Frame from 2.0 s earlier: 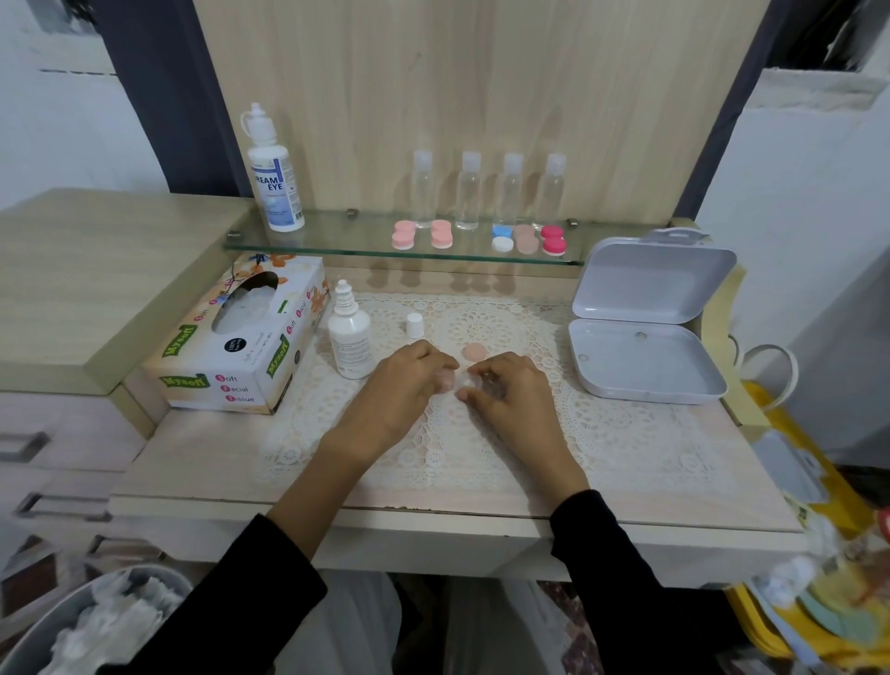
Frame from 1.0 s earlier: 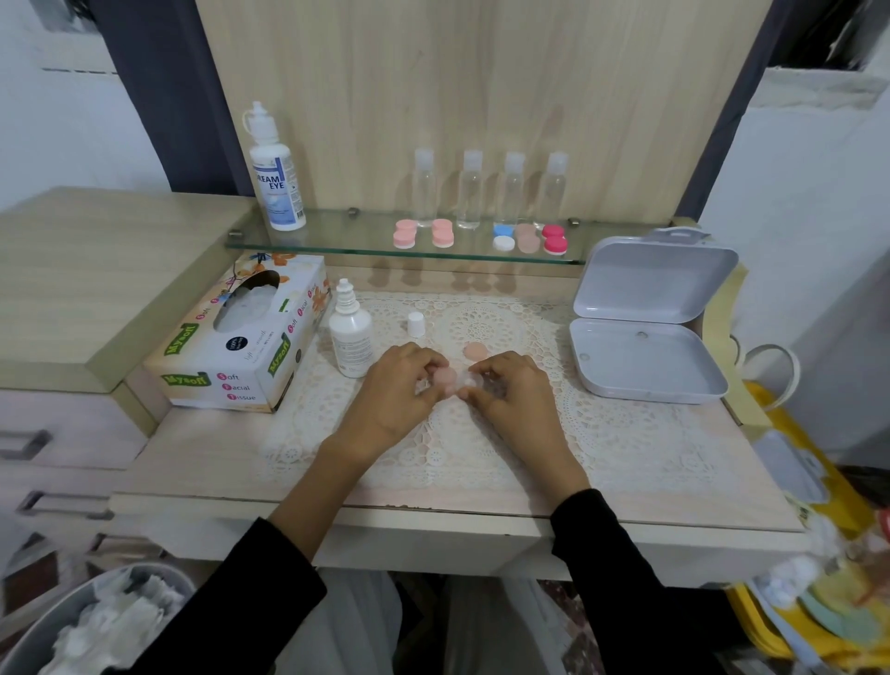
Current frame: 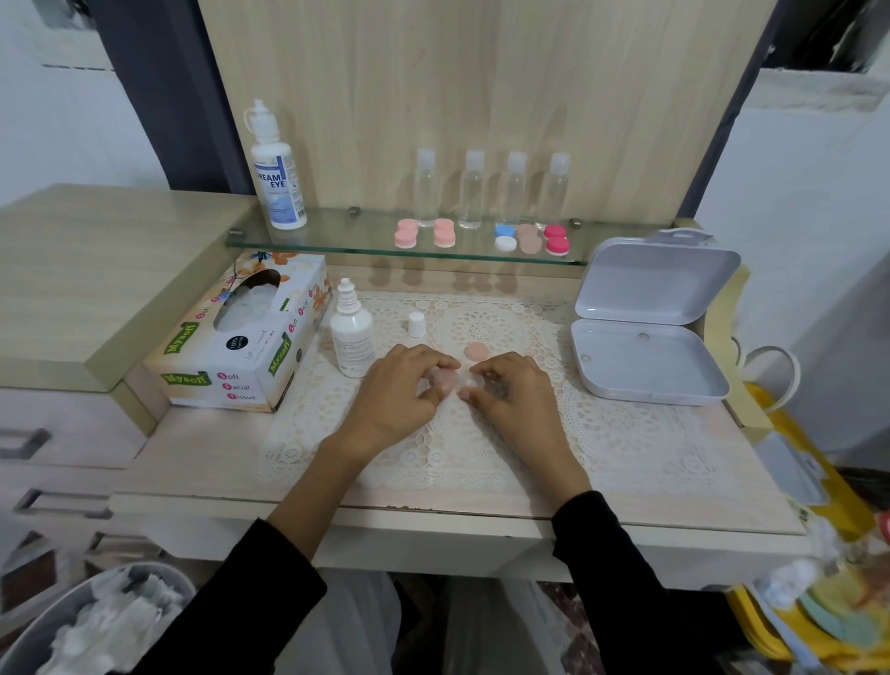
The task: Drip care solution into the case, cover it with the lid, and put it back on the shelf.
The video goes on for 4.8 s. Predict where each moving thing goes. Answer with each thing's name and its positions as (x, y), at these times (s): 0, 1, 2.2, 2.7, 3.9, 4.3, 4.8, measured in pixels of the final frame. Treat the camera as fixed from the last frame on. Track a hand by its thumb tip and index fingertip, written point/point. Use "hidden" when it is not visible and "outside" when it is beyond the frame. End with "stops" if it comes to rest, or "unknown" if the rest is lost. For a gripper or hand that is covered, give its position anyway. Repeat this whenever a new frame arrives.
beige lens case lid: (477, 351) (477, 351) (477, 351) (477, 351) (471, 376) stops

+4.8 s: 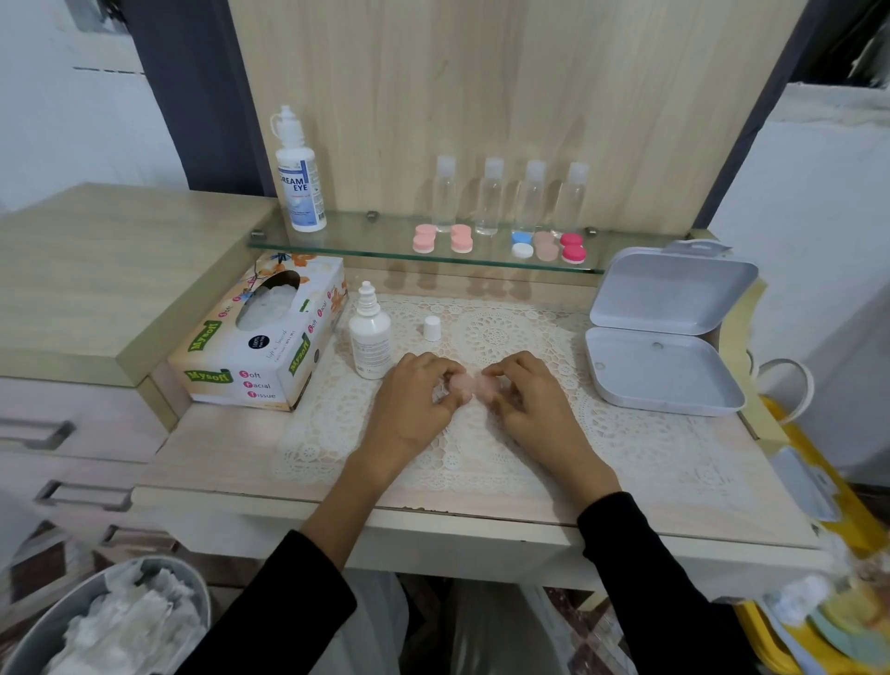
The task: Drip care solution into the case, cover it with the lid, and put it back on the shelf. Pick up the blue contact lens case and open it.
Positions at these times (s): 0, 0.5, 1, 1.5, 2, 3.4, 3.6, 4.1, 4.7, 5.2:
clear contact lens case with beige lids: (474, 385) (473, 386) (473, 386) (473, 386) (473, 388) (487, 248) (487, 245) (490, 240) stops
beige lens case lid: (460, 384) (460, 385) (460, 385) (460, 385) (461, 386) (485, 244) (486, 239) (489, 234) stops
beige lens case lid: (485, 385) (485, 386) (486, 386) (485, 386) (485, 387) (489, 254) (488, 249) stops
white lens case lid: (521, 250) (521, 250) (521, 250) (521, 250) (521, 250) hidden hidden hidden hidden (534, 269)
left hand: (470, 389)/(464, 367) (469, 389)/(463, 367) (471, 390)/(463, 367) (469, 391)/(463, 368) (468, 389)/(462, 367) (463, 382)/(449, 353) stops
right hand: (486, 391)/(483, 374) (494, 392)/(483, 376) (488, 393)/(483, 375) (484, 392)/(481, 376) (484, 397)/(483, 382) (483, 254)/(503, 261) (483, 252)/(503, 254) (484, 244)/(508, 242) (515, 249)/(523, 240) (516, 266)/(526, 256)

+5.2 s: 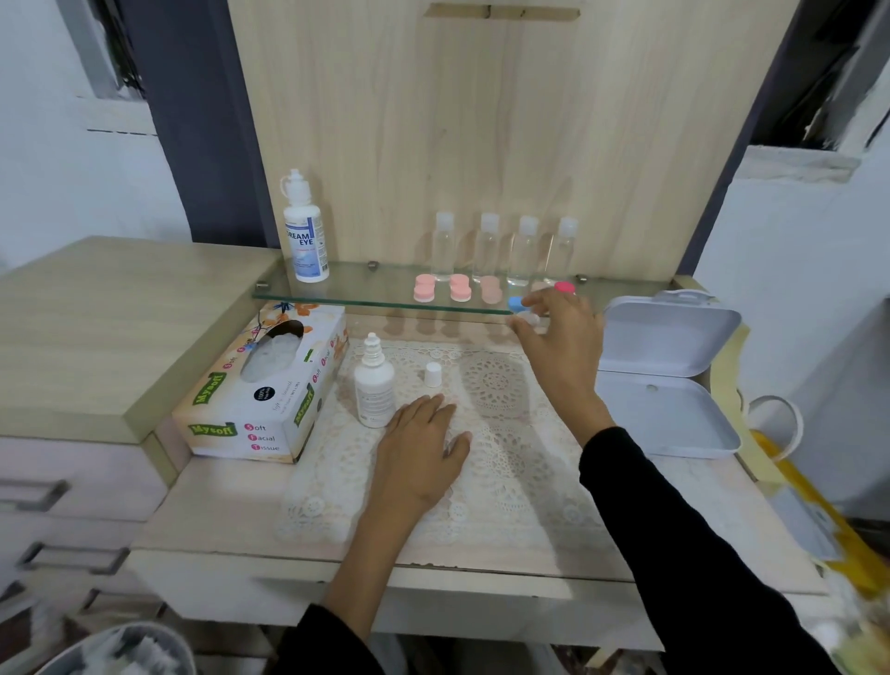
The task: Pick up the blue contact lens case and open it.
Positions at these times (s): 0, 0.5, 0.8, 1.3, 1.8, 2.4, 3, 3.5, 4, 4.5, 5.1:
clear base of blue-and-white lens case: (524, 313) (480, 431) stops
blue lens case lid: (516, 303) (466, 425) (468, 430) (466, 429) (465, 431) (465, 431) (464, 428) (459, 417) (459, 404) stops
white lens case lid: (531, 317) (492, 426) stops
left hand: (468, 430)/(452, 400) (470, 435)/(460, 399) (470, 432)/(471, 415) (480, 435)/(459, 423) (472, 439)/(462, 423) (471, 437)/(467, 412) (466, 438)/(468, 414) (464, 420)/(459, 408) (460, 406)/(462, 384) (475, 438)/(467, 414) (473, 435)/(468, 414)
right hand: (515, 315)/(523, 305) (478, 441)/(483, 425) (482, 442)/(481, 429) (479, 440)/(485, 429) (482, 443)/(487, 431) (481, 444)/(485, 432) (481, 443)/(486, 432) (481, 443)/(486, 433) (481, 443)/(486, 430) (481, 442)/(485, 429) (476, 435)/(489, 429)

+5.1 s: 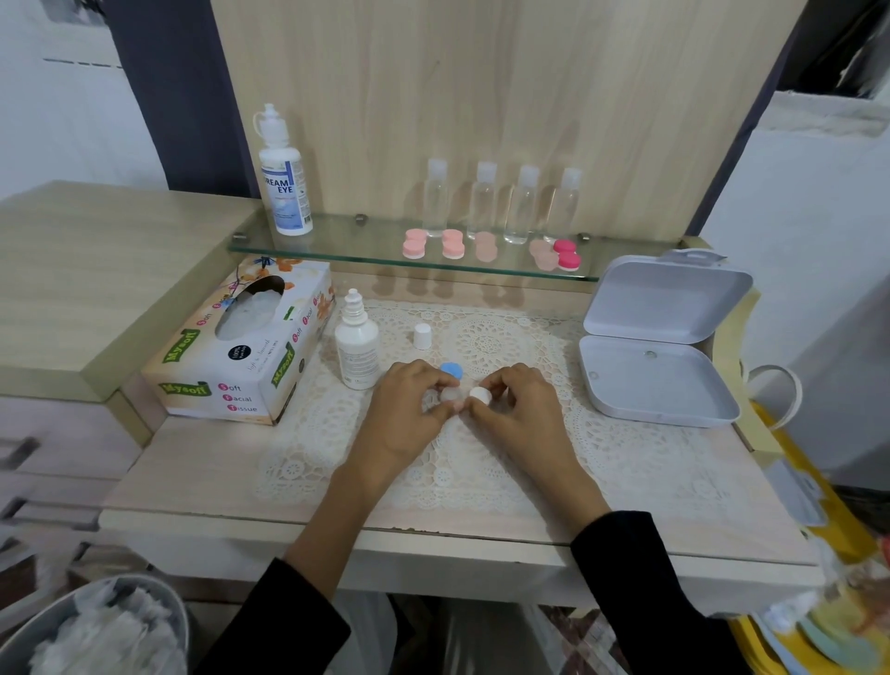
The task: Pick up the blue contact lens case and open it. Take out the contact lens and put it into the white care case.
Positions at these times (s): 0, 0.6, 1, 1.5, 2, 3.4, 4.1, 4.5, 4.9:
clear base of blue-and-white lens case: (464, 397) (464, 398) (463, 398) (464, 398) (464, 397) (464, 397) (475, 385) (494, 381) (605, 351)
white lens case lid: (480, 395) (479, 396) (480, 395) (479, 395) (480, 394) (483, 388) (488, 385) stops
left hand: (461, 399)/(457, 378) (461, 399)/(457, 379) (461, 399)/(457, 380) (462, 402)/(456, 379) (462, 399)/(456, 378) (463, 399)/(456, 377) (459, 394)/(440, 352) stops
right hand: (464, 400)/(479, 394) (464, 399)/(476, 374) (465, 400)/(477, 371) (469, 402)/(470, 372) (465, 403)/(471, 369) (474, 403)/(472, 381) (477, 397)/(482, 383) (496, 388)/(506, 372) (608, 360)/(622, 351)

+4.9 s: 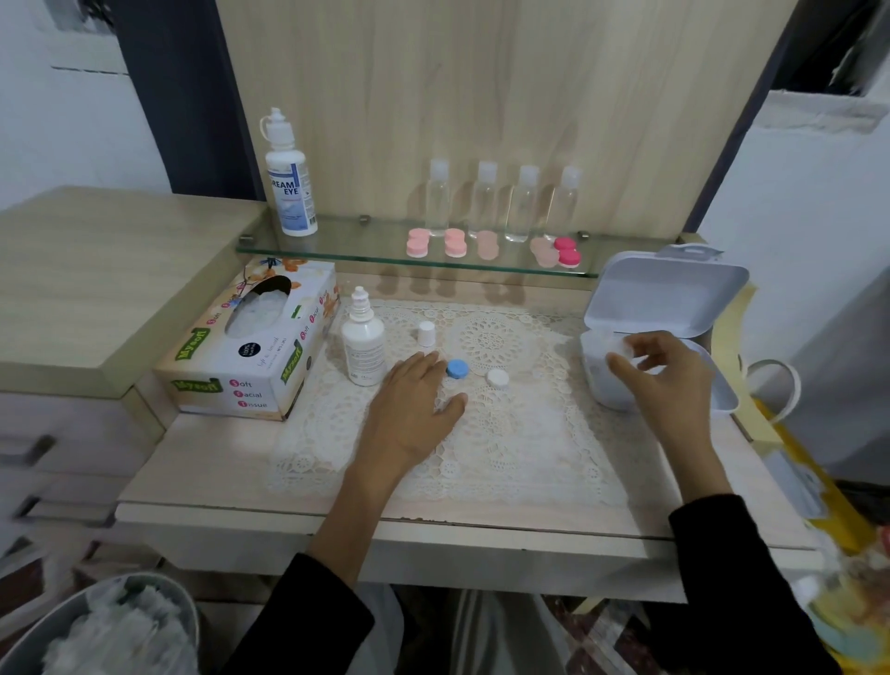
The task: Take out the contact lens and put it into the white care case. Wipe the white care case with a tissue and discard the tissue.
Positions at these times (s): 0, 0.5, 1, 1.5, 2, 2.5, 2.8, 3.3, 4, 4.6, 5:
clear base of blue-and-white lens case: (606, 345) (635, 362) (607, 345) (478, 395) (470, 395) stops
white tissue: (259, 315) (259, 315) (259, 315) (259, 315) (259, 315) (259, 315) (259, 315) (277, 304) (274, 287) (261, 271) (246, 286)
left hand: (462, 388)/(446, 350) (463, 389)/(447, 351) (462, 388)/(448, 352) (459, 393)/(449, 350) (457, 398)/(456, 376) (363, 344)/(388, 337) (233, 284)/(261, 269) (271, 313)/(260, 301) (248, 268)/(251, 265) (246, 272)/(260, 258) (270, 257)/(275, 279)
right hand: (609, 354)/(623, 344) (654, 373)/(648, 361) (617, 347)/(628, 344) (492, 392)/(496, 391) (481, 408)/(486, 385) (509, 375)/(505, 371) (519, 387)/(511, 372) (517, 388)/(510, 371) (516, 388)/(508, 370) (515, 388)/(506, 371) (512, 380)/(506, 368)

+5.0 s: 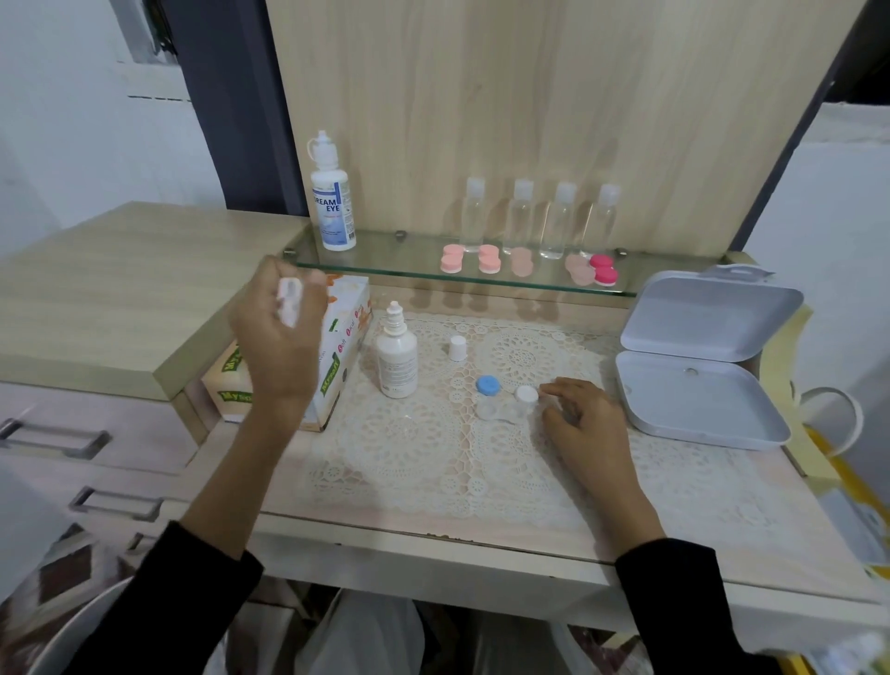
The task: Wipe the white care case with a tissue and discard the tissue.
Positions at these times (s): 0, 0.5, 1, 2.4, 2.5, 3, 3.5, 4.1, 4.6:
white tissue: (289, 301) (476, 398) (477, 411) (493, 415) (494, 415) (494, 409) (457, 384) (487, 412) (483, 393)
left hand: (312, 273)/(316, 294) (462, 394)/(479, 384) (478, 410)/(495, 404) (497, 422)/(493, 410) (495, 425)/(496, 411) (493, 413)/(495, 398) (477, 380)/(474, 372) (497, 419)/(499, 406) (483, 384)/(494, 372)
right hand: (543, 399)/(537, 387) (511, 414)/(516, 398) stops

